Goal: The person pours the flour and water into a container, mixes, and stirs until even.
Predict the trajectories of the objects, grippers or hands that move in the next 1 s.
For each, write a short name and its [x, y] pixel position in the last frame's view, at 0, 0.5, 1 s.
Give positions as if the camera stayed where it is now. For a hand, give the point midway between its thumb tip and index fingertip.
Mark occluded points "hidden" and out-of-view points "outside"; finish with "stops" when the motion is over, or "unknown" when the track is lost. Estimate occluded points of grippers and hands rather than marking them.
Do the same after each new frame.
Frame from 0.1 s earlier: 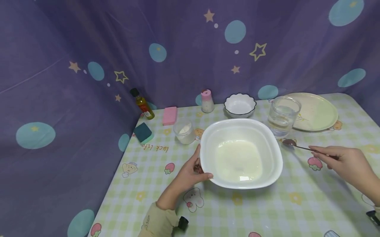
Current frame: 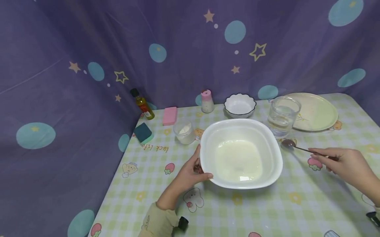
dark brown spoon: [306, 150] [299, 157] [296, 161]
right hand: [309, 154] [303, 168] [302, 176]

